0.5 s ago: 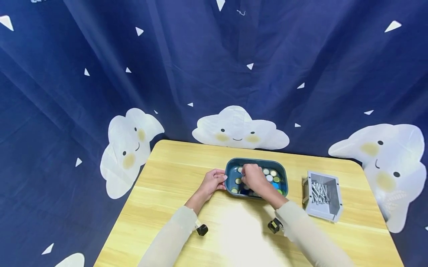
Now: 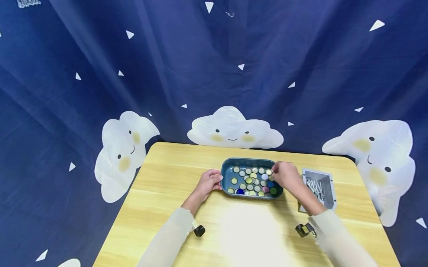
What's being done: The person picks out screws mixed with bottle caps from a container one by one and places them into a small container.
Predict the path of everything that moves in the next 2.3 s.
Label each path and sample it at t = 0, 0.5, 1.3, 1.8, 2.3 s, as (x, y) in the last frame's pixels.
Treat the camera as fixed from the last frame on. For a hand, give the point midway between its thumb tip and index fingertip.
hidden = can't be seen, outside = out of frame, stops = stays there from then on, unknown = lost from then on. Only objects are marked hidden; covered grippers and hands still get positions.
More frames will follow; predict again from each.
silver screw: (272, 176) (304, 175) (313, 184) (312, 184) hidden
right hand: (273, 175) (307, 178) (316, 186) (314, 186) unknown

